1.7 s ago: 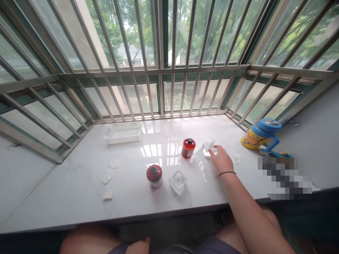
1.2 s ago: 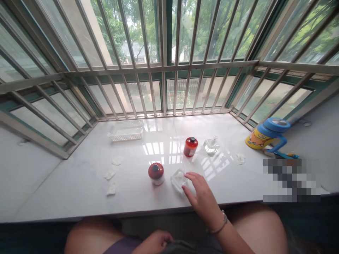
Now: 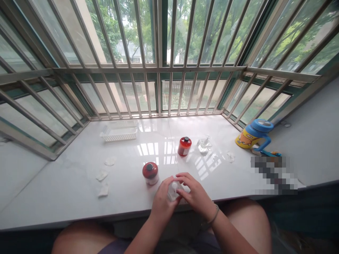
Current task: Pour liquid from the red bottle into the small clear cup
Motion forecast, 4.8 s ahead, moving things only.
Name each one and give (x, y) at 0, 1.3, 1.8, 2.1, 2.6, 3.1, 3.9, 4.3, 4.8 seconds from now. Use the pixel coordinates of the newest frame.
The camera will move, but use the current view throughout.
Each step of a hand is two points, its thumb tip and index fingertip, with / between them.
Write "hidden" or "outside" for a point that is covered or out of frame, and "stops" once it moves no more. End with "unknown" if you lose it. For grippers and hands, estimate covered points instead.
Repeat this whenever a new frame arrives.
white pump cap: (175, 186) (175, 186) (177, 187) (177, 187) (179, 187) (195, 178) (232, 157) (234, 162) (234, 162)
left hand: (177, 195)/(174, 180) (178, 198)/(173, 179) (178, 197)/(172, 179) (176, 196)/(172, 179) (178, 196)/(172, 179) (179, 198)/(172, 179) (180, 193)/(174, 173) (181, 201)/(174, 182) (159, 171)/(154, 162)
right hand: (179, 187)/(177, 181) (177, 189)/(185, 168) (180, 193)/(185, 172) (172, 190)/(181, 170) (176, 191)/(187, 168) (192, 180)/(203, 162) (230, 158)/(234, 155) (222, 165)/(222, 166) (173, 193)/(175, 174)

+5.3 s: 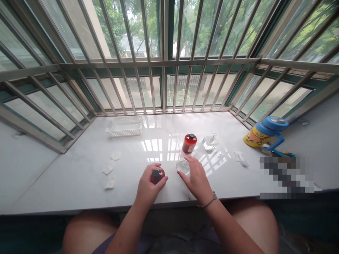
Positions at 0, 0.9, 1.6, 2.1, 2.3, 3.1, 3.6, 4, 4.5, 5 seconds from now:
red bottle: (157, 176) (167, 180) (167, 180) (166, 180) (167, 180) (167, 180) (167, 180) (167, 180) stops
black bottle cap: (156, 174) (167, 178) (166, 177) (177, 168) (201, 161) (214, 169) stops
left hand: (165, 176)/(162, 173) (172, 183)/(164, 168) (175, 182)/(164, 173) (175, 182)/(165, 169) (175, 182)/(167, 170) (175, 182)/(167, 171) (175, 182)/(167, 171) (175, 183)/(167, 172) (175, 190)/(162, 171) (172, 191)/(164, 170)
right hand: (180, 171)/(184, 158) (168, 181)/(164, 168) (175, 184)/(173, 165) (177, 172)/(179, 160) (198, 163)/(200, 159) (191, 172)/(196, 159) (182, 173)/(188, 159) (186, 183)/(188, 163) (188, 181)/(188, 161) (188, 184)/(188, 164)

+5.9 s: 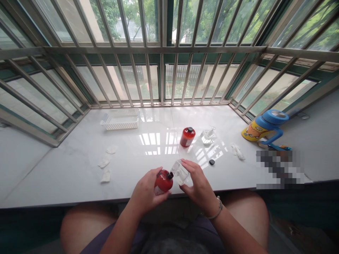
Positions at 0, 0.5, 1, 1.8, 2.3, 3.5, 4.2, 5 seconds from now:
left hand: (167, 192)/(163, 169) (167, 188)/(164, 168) (173, 190)/(165, 168) stops
right hand: (185, 181)/(181, 163) (185, 179)/(183, 163) (183, 177)/(184, 163) (184, 174)/(183, 162) (185, 174)/(180, 162) stops

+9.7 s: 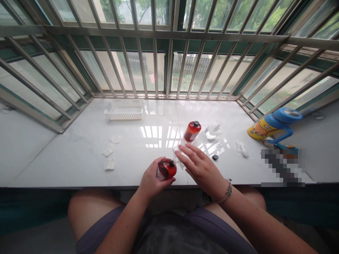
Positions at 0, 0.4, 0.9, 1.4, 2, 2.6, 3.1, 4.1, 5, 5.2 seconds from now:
clear square container: (181, 157) (180, 157) (181, 157) (181, 156) (180, 156) (180, 155) (180, 154) (180, 152) stops

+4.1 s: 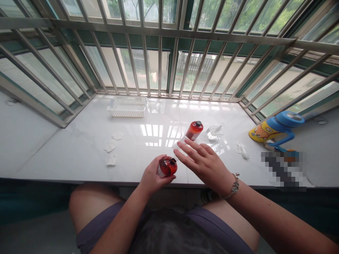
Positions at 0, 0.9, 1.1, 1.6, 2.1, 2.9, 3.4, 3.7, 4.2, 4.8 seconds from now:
clear square container: (183, 150) (184, 148) (184, 148) (183, 148) (183, 147) (181, 147) (179, 147) (179, 147) (183, 153) (194, 160)
red bottle: (167, 167) (168, 167) (168, 167) (167, 166) (168, 166) (167, 166) (167, 166) (167, 167) (166, 167) (158, 157)
left hand: (173, 177)/(166, 156) (173, 176)/(166, 156) (174, 176)/(166, 156) (173, 176)/(166, 156) (174, 177)/(166, 157) (173, 176)/(166, 157) (174, 176)/(166, 157) (174, 177)/(166, 157) (173, 177)/(165, 157) (166, 163)/(155, 150)
right hand: (188, 158)/(175, 152) (189, 158)/(175, 152) (189, 157)/(176, 151) (187, 158)/(174, 153) (187, 158)/(174, 153) (185, 159)/(172, 154) (184, 159)/(170, 155) (184, 160)/(169, 157) (186, 159)/(180, 146) (194, 165)/(198, 151)

